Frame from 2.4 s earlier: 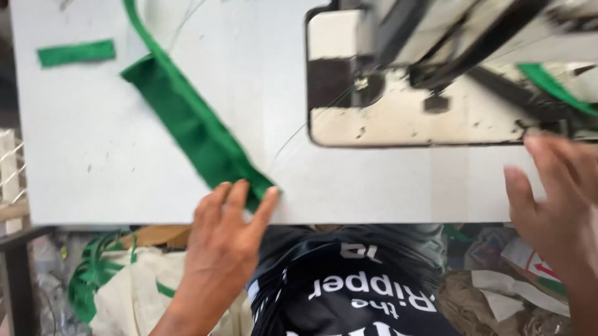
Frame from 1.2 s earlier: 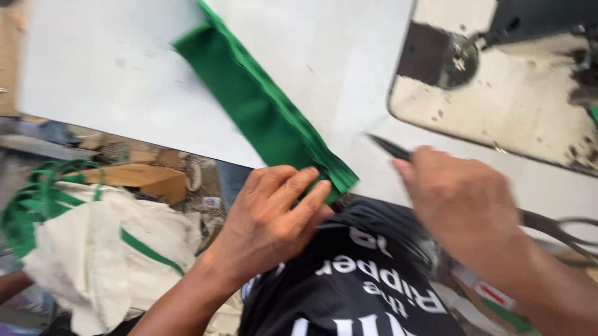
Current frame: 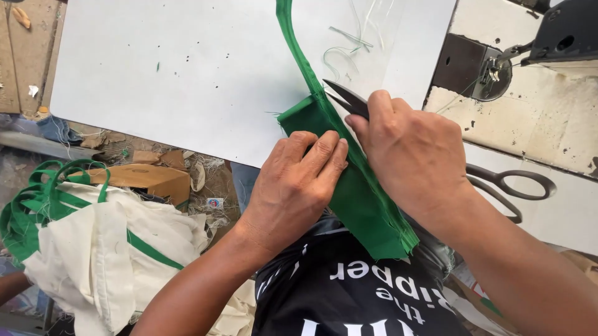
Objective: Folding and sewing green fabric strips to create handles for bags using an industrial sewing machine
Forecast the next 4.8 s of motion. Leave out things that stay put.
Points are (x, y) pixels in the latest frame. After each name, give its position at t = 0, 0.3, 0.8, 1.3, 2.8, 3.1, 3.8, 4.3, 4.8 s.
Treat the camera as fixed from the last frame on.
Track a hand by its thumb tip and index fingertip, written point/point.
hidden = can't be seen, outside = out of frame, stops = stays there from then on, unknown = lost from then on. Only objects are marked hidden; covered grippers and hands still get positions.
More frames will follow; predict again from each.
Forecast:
green fabric panel with zipper: (350, 177) (322, 136) (391, 133) (394, 136) (383, 155) (401, 128) (408, 141) (408, 121) (426, 92)
large black tailor's scissors: (439, 149) (568, 174) outside outside stops
left hand: (338, 147)/(339, 143) (286, 138)/(312, 104) (367, 150)/(360, 128) (398, 173)/(384, 136) (408, 170)/(399, 153) (406, 179)/(422, 130) (379, 151)/(380, 137) outside/(483, 42) (423, 189)/(408, 194)
right hand: (351, 118)/(388, 131) (504, 124)/(528, 138) outside (400, 171)/(411, 110) (445, 194)/(447, 182) (396, 250)/(414, 186) (482, 201)/(474, 186) (433, 196)/(449, 168) (431, 210)/(441, 187)

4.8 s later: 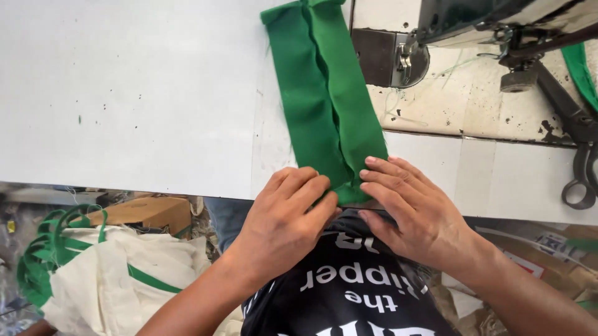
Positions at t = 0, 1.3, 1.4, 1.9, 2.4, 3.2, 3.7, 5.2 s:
green fabric panel with zipper: (324, 98) (342, 106) (343, 104) (346, 111) (345, 111) (341, 104) (344, 112) (340, 97)
left hand: (337, 194)/(324, 201) (353, 179)/(361, 173) (354, 172)/(353, 177) (348, 184)/(337, 185) (335, 190)/(338, 190) (335, 200)/(336, 201) (335, 202)/(346, 187) (332, 210)/(336, 207)
right hand: (360, 211)/(364, 187) (367, 199)/(364, 185) (370, 198)/(366, 191) (378, 187)/(375, 189) (380, 199)/(351, 189) (349, 204)/(357, 199) (353, 206)/(355, 200) (365, 198)/(354, 199)

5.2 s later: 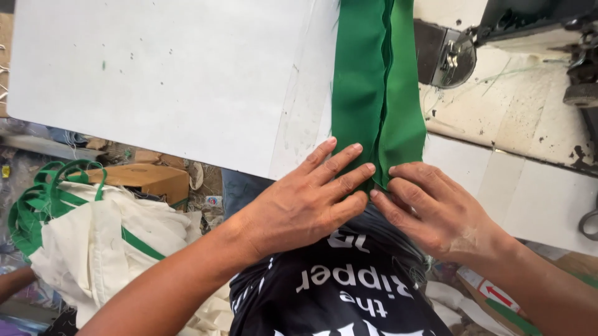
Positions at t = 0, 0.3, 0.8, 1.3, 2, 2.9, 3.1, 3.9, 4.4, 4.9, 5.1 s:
green fabric panel with zipper: (381, 86) (381, 93) (379, 90) (380, 94) (379, 94) (377, 98) (375, 98) (374, 100) (369, 97) (365, 103) (375, 102)
left hand: (352, 201)/(356, 198) (344, 199)/(342, 206) (343, 201)/(344, 204) (350, 194)/(345, 199) (365, 202)/(369, 181) (354, 189)/(360, 188) (360, 183)/(355, 192) (367, 191)/(366, 185) (363, 171)/(357, 181) (366, 179)/(356, 185) (363, 173)/(353, 184)
right hand: (388, 193)/(376, 193) (384, 195)/(381, 194) (389, 196)/(372, 192) (373, 201)/(372, 190) (384, 194)/(374, 190) (379, 185)/(377, 182) (379, 185)/(376, 182) (377, 196)/(382, 184) (376, 183)/(379, 175) (393, 173)/(387, 181) (386, 191)/(381, 192)

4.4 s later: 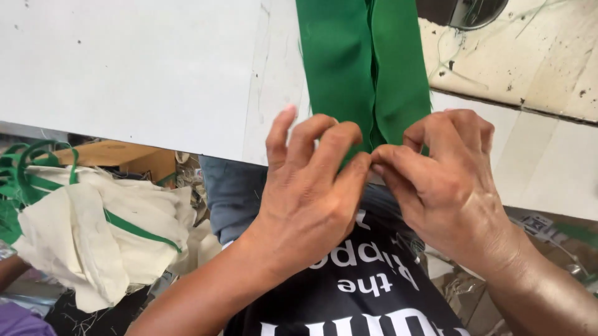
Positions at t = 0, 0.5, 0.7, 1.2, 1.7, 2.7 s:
green fabric panel with zipper: (367, 51) (362, 61) (376, 58) (379, 40) (373, 48) (386, 44)
left hand: (360, 153)/(353, 165) (365, 165)/(352, 171) (360, 158)/(348, 171) (376, 184)/(391, 165) (395, 169)/(392, 167) (382, 181)/(387, 176)
right hand: (376, 163)/(380, 153) (398, 151)/(390, 162) (389, 176)/(383, 178) (395, 175)/(399, 177) (388, 171)/(395, 171) (393, 181)/(397, 171)

